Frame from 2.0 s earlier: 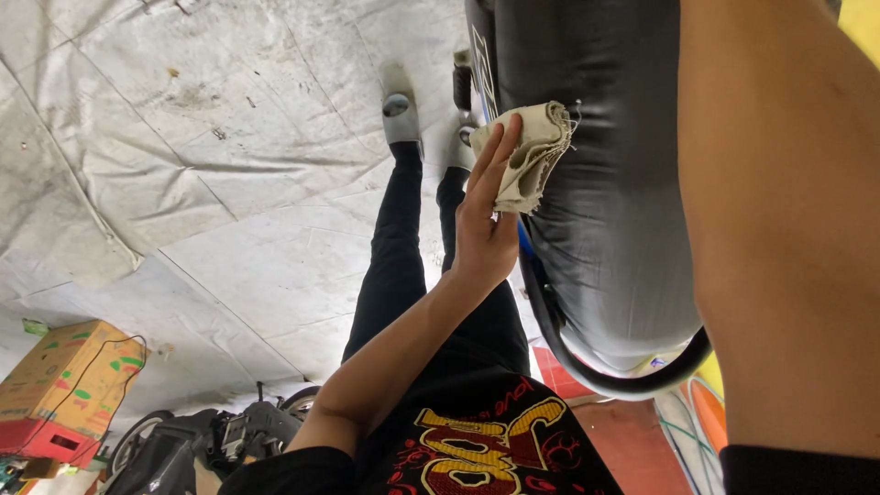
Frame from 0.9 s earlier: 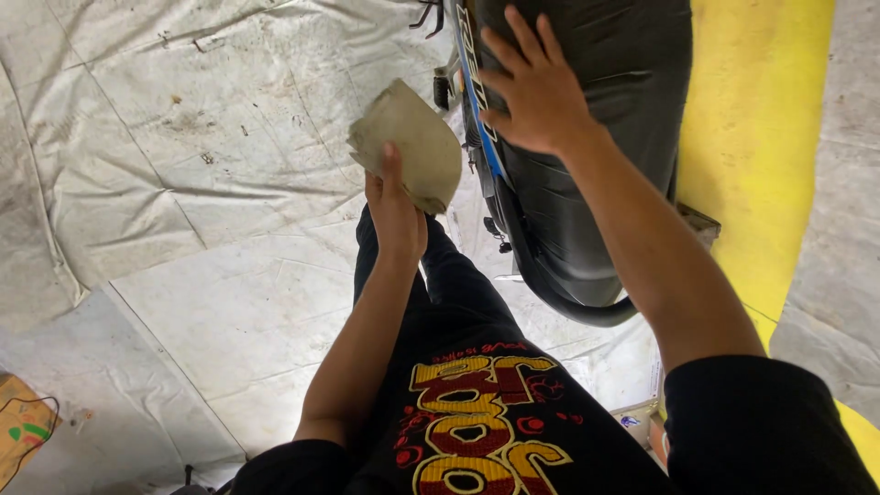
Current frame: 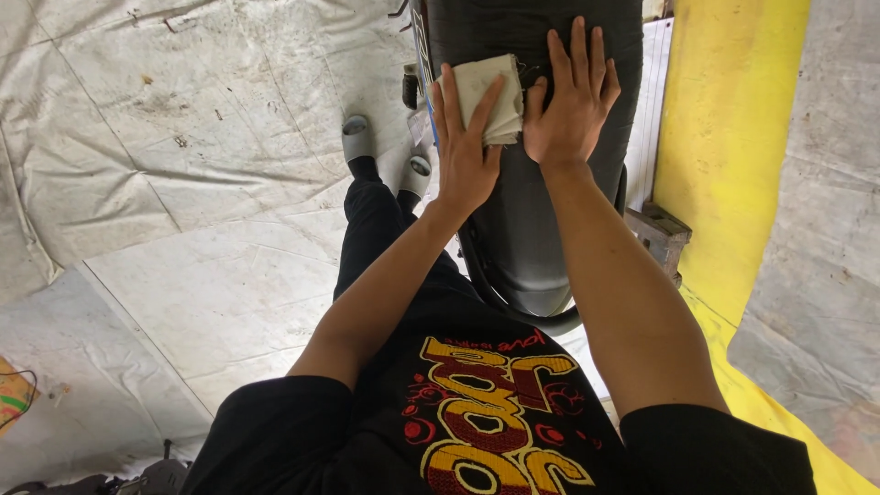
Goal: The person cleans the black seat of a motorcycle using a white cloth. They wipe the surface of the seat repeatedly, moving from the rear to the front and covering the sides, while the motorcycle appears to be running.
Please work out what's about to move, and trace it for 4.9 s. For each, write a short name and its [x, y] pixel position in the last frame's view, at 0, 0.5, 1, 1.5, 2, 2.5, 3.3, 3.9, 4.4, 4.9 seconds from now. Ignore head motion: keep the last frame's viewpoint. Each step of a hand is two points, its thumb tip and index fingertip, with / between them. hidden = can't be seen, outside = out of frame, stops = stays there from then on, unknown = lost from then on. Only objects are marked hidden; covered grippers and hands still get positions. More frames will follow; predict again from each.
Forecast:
white cloth: [485, 99] [471, 83] [460, 75] [408, 82] [496, 28] [478, 28] [458, 18] [440, 17] [400, 30] [465, 88]
left hand: [499, 135]/[501, 82] [468, 122]/[480, 64] [452, 108]/[451, 58] [407, 104]/[397, 81] [474, 58]/[493, 2] [453, 71]/[480, 7] [444, 42]/outside [428, 34]/outside [419, 65]/[402, 47] [454, 116]/[467, 80]
right hand: [545, 82]/[555, 33] [536, 75]/[546, 25] [535, 67]/[548, 16] [532, 73]/[539, 22] [530, 80]/[540, 29] [533, 82]/[540, 32] [535, 85]/[541, 37] [541, 88]/[549, 39] [543, 84]/[553, 34] [554, 83]/[556, 40]

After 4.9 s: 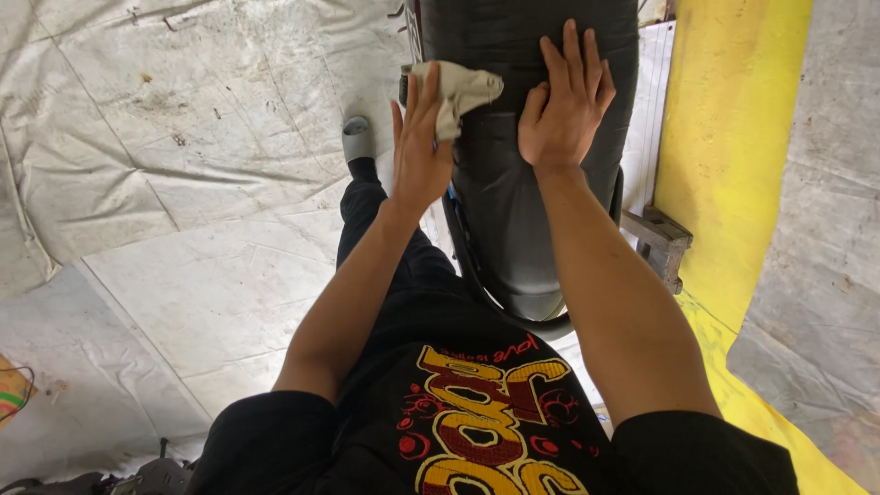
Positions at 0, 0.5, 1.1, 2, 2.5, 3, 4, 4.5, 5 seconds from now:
white cloth: [454, 94] [486, 131] [381, 134] [800, 237] [606, 284] [560, 64] [599, 183] [535, 35] [549, 17]
left hand: [444, 122]/[455, 85] [481, 159]/[504, 119] [371, 141]/[383, 131] unknown
right hand: [546, 85]/[546, 41] [573, 82]/[571, 45] [562, 76]/[569, 58] [769, 239]/[772, 221] [626, 306]/[604, 275] [586, 93]/[596, 76] [625, 197]/[629, 159] [540, 51]/outside unknown

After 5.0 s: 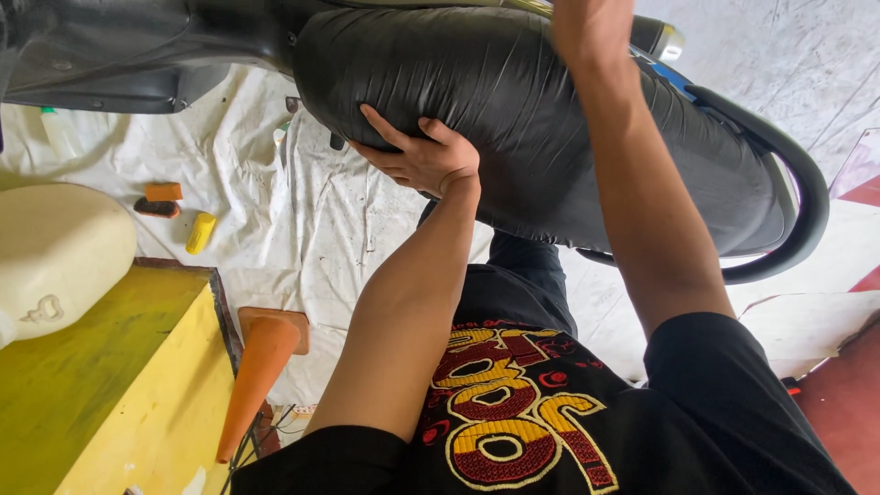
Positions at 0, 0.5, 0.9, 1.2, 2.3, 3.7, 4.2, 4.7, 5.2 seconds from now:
white cloth: [507, 88] [516, 58] [500, 116] [598, 86] [547, 214] [479, 98] [406, 242] [563, 102] [645, 174]
left hand: [418, 112]/[361, 112] [415, 115]/[361, 109] [408, 115]/[354, 108] [410, 112]/[354, 105] [294, 34]/[292, 32] [326, 15]/[334, 37] [327, 12]/[333, 37] outside/[326, 19] outside/[301, 7]

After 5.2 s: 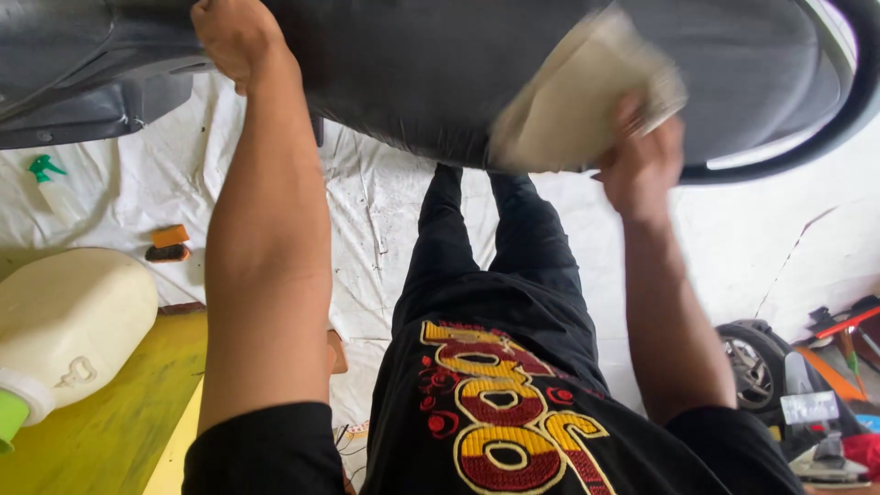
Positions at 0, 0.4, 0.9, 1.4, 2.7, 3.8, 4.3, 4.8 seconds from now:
white cloth: [588, 96] [499, 175] [463, 104] [422, 153] [497, 86] [714, 106] outside outside
left hand: outside/[213, 1] outside outside/[207, 2] outside outside outside outside outside
right hand: [608, 113]/[600, 110] [492, 210]/[468, 189] [463, 143]/[447, 118] [418, 188]/[386, 164] [505, 123]/[504, 84] [691, 124]/[732, 101] outside outside

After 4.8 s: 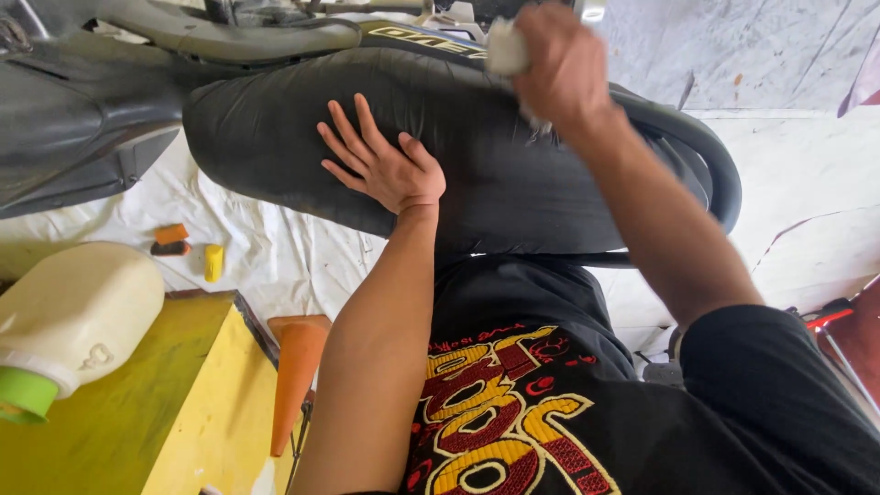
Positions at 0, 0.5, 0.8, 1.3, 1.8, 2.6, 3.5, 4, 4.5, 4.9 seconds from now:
white cloth: [507, 51] [401, 49] outside [458, 11] [532, 79] [633, 155] [488, 232] [627, 175] [624, 198] [489, 191]
right hand: [507, 80]/[511, 52] [420, 56]/[411, 17] [399, 14]/outside [459, 8]/outside [539, 91]/[553, 74] [618, 165]/[645, 155] [494, 239]/[504, 239] [640, 181]/[646, 180] [632, 209]/[646, 211] [499, 196]/[510, 198]

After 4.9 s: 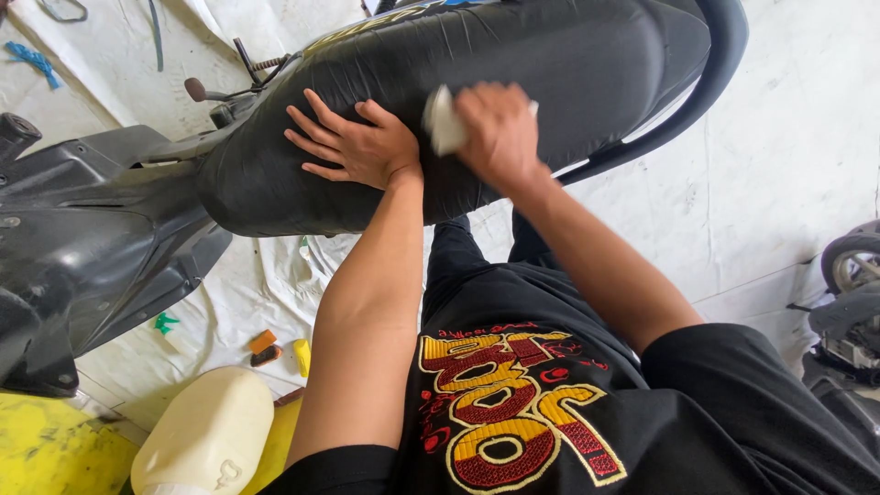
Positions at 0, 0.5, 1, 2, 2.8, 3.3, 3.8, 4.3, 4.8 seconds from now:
white cloth: [447, 120] outside [274, 48] [613, 21] [516, 226] outside outside outside outside
left hand: [358, 104]/[305, 90] [355, 100]/[298, 86] [370, 81]/[304, 90] [360, 91]/[310, 82] [357, 77]/[298, 62] [333, 77]/[266, 63] [312, 68]/[244, 55] [320, 69]/[262, 54] [321, 56]/[256, 41]
right hand: [461, 123]/[466, 114] [703, 5]/outside [288, 35]/[293, 40] [602, 80]/[578, 44] [543, 240]/[512, 200] [391, 24]/outside outside outside outside

